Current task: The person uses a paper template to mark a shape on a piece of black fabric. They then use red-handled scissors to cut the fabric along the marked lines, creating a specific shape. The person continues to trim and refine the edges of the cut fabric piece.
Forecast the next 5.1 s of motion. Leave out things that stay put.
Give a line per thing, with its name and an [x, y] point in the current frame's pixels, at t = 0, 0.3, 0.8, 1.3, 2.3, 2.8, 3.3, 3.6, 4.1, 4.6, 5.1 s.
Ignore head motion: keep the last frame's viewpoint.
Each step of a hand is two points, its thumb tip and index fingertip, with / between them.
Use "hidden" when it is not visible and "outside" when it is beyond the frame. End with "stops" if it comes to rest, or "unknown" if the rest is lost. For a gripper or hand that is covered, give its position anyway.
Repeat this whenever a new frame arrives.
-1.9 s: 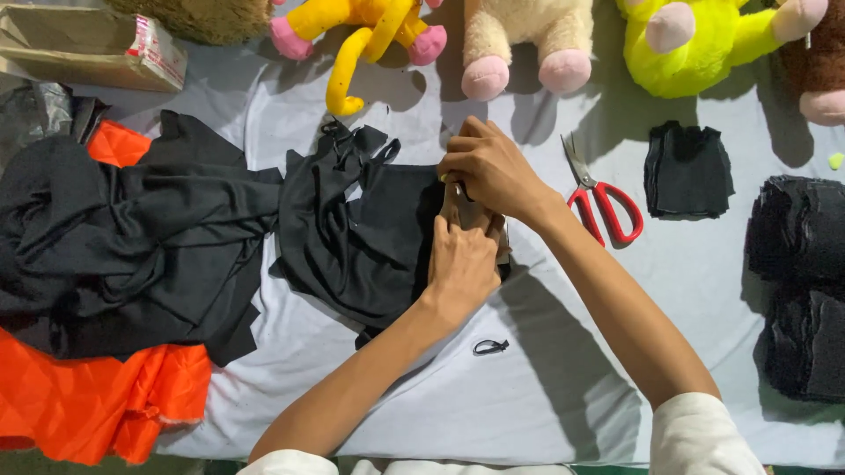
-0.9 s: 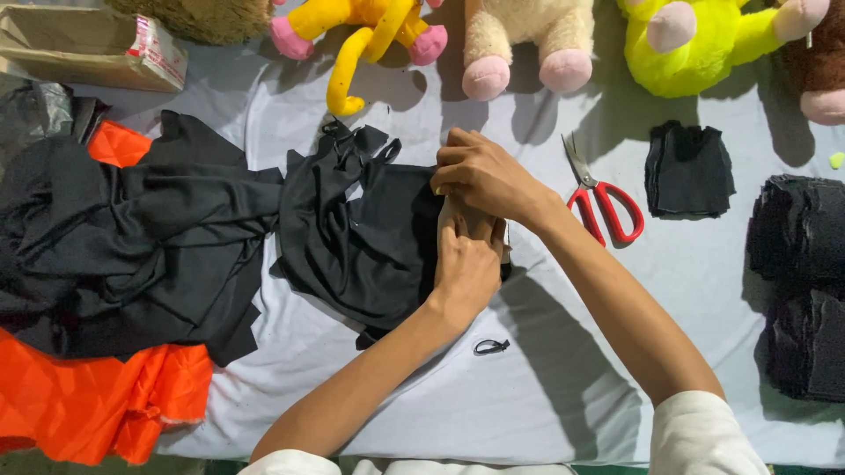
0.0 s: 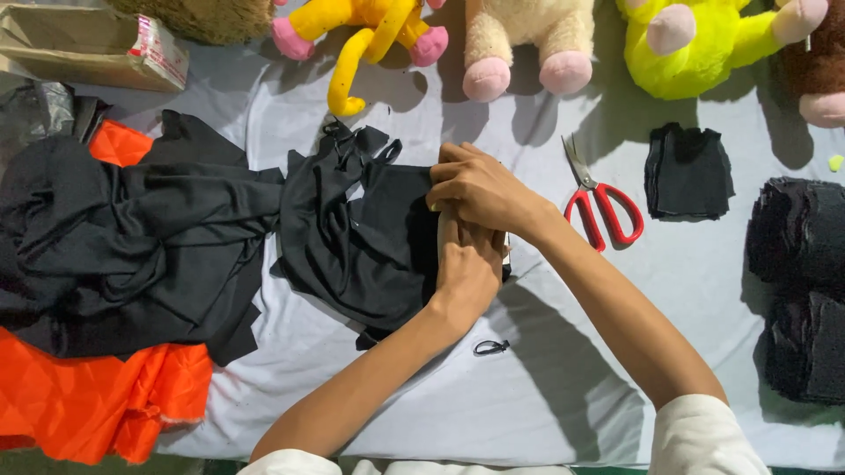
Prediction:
white paper template: [471, 227] [471, 227] [472, 227] [472, 226] [469, 220] [474, 220] [448, 234] [447, 237] stops
yellow tailor's chalk: hidden hidden hidden hidden [516, 231] [516, 204] [437, 210] [438, 213] hidden hidden hidden
left hand: [486, 265]/[476, 276] [493, 248]/[483, 262] [506, 246]/[490, 221] [484, 259]/[479, 269] [491, 231]/[491, 197] [479, 246]/[469, 226] [491, 254]/[478, 225] [489, 244]/[476, 215] [494, 257]/[481, 231] [495, 263]/[478, 235] [491, 266]/[481, 244]
right hand: [434, 201]/[442, 210] [433, 201]/[442, 210] [436, 193]/[446, 202] [439, 185]/[444, 194] [516, 236]/[513, 231] [517, 205]/[517, 200] [444, 206]/[445, 214] [442, 203]/[443, 215] [447, 203]/[441, 222] [453, 208]/[443, 225] [450, 221]/[440, 237]

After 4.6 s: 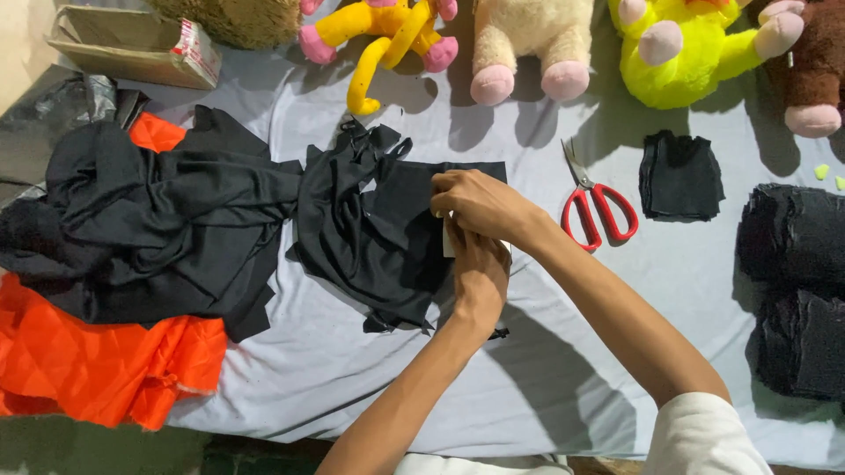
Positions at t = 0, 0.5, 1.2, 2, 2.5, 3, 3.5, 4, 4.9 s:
white paper template: [453, 236] [452, 241] [478, 203] [484, 214] [480, 219] [481, 217] [484, 205] stops
yellow tailor's chalk: hidden hidden [435, 248] [515, 226] [501, 238] [500, 235] [453, 228] [448, 230] [444, 238]
left hand: [499, 261]/[483, 234] [495, 264]/[485, 244] [501, 255]/[494, 233] [482, 231]/[478, 205] [456, 260]/[463, 219] [458, 244]/[466, 215] [451, 252]/[467, 205] stops
right hand: [459, 201]/[450, 217] [456, 213]/[446, 227] [447, 243]/[448, 246] [521, 231]/[515, 222] [507, 238]/[501, 239] [511, 235]/[498, 233] [464, 223]/[457, 223] [456, 222]/[450, 226] [455, 228]/[451, 240]

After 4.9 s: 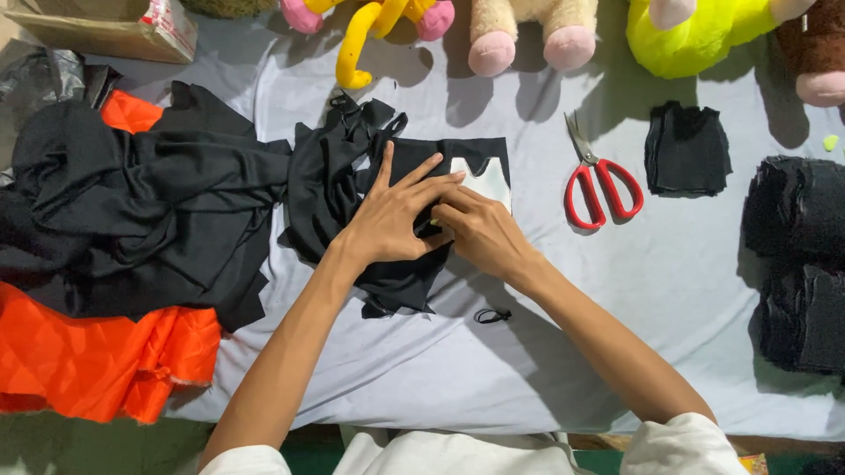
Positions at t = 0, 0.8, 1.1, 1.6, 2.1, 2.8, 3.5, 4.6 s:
yellow tailor's chalk: [434, 222] [436, 223] [457, 220] [445, 229] [444, 226] [445, 229] [446, 234] [454, 232]
left hand: [443, 238]/[458, 187] [445, 256]/[458, 186] [450, 205]/[462, 191] [439, 199]/[461, 183] [442, 197]/[459, 189] [448, 199]/[457, 191] [437, 215]/[456, 206] [453, 228]/[460, 208]
right hand: [447, 211]/[442, 223] [441, 218]/[436, 223] [467, 219]/[462, 219] [454, 222]/[449, 224] [450, 219]/[451, 223] [450, 223]/[450, 226] [453, 233]/[450, 235] [475, 235]/[461, 235]

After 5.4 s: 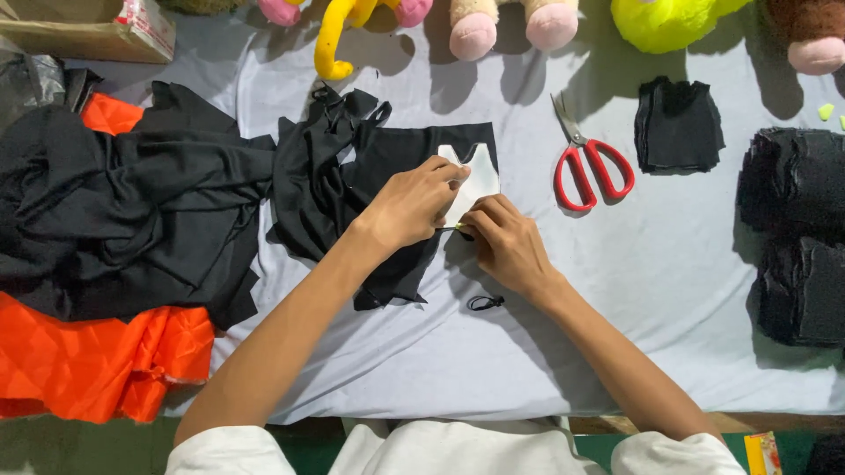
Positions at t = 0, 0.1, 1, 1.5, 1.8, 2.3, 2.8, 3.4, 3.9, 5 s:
white paper template: [471, 185] [472, 185] [476, 179] [480, 180] [481, 179] [480, 174] [478, 173] [483, 173] [479, 172] [464, 137]
yellow tailor's chalk: [459, 226] [458, 226] [471, 220] [487, 219] [482, 222] [501, 219] [500, 222] [514, 220] [526, 199] [536, 136]
left hand: [444, 222]/[447, 201] [452, 214]/[445, 203] [459, 217]/[453, 198] [467, 212]/[457, 194] [467, 211]/[459, 195] [483, 210]/[467, 192] [483, 210]/[470, 196] [482, 212]/[471, 197] [482, 211]/[470, 196] [452, 237]/[426, 133]
right hand: [468, 219]/[466, 226] [469, 218]/[466, 227] [494, 229]/[474, 222] [499, 215]/[489, 219] [492, 215]/[482, 219] [510, 215]/[500, 219] [515, 223]/[498, 222] [528, 228]/[510, 214] [534, 203]/[522, 198] [483, 164]/[469, 129]

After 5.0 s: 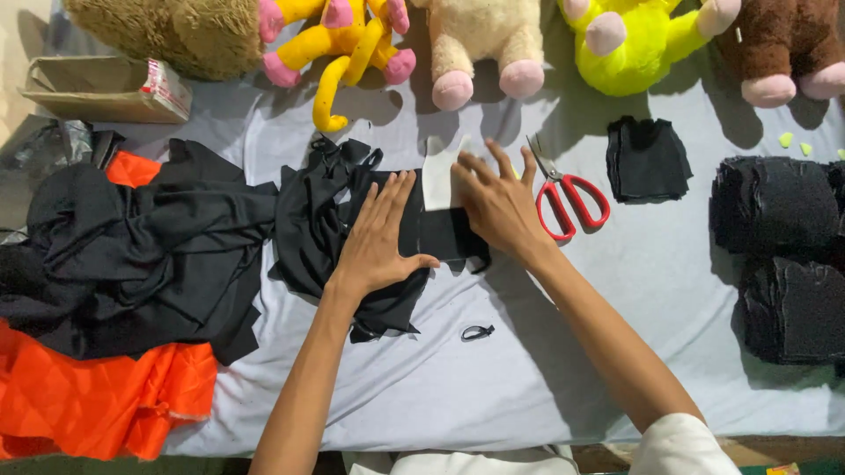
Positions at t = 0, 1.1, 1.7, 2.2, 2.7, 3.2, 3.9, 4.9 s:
white paper template: [446, 175] [474, 125] stops
red-handled scissors: [564, 190] [552, 186] [542, 193] [531, 196] [523, 209] [524, 215] [526, 217] [508, 256]
left hand: [444, 266]/[415, 173] [416, 166]/[421, 156] [463, 177]/[457, 169] [462, 197]/[471, 163] [462, 193]/[473, 154] [469, 205]/[470, 200] [481, 214]/[488, 195] [478, 224]/[490, 180]
right hand: [470, 198]/[455, 168] [547, 206]/[572, 175] [548, 211]/[543, 151] [514, 200]/[518, 169] [493, 224]/[511, 194] [491, 221]/[513, 193] [492, 223]/[515, 194] [512, 258]/[476, 248]

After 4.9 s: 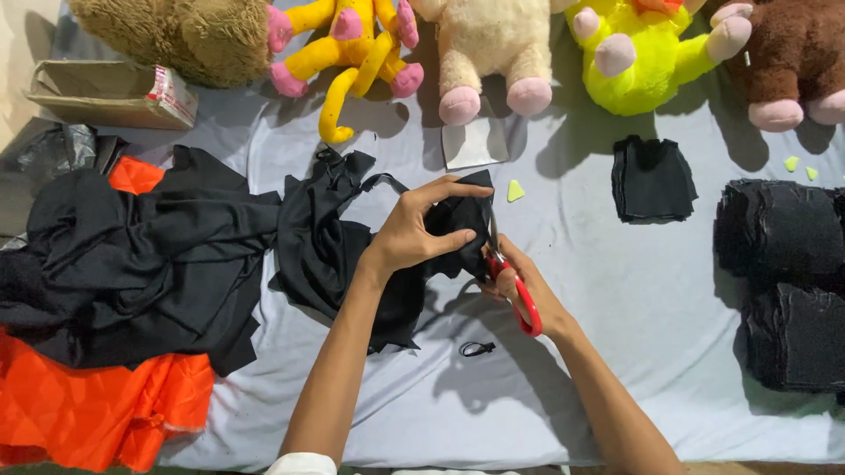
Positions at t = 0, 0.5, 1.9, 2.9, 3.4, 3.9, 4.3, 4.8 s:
left hand: [476, 237]/[488, 194] [480, 241]/[496, 196] [483, 244]/[498, 185] [489, 238]/[503, 189] [488, 240]/[499, 185] [450, 212]/[459, 178] [449, 210]/[459, 203] [469, 239]/[475, 192]
right hand: [508, 272]/[473, 261] [504, 266]/[464, 249] [499, 262]/[474, 265] [500, 263]/[481, 271] [496, 260]/[479, 270] [494, 248]/[476, 270] [486, 257]/[473, 275] [484, 266]/[474, 278]

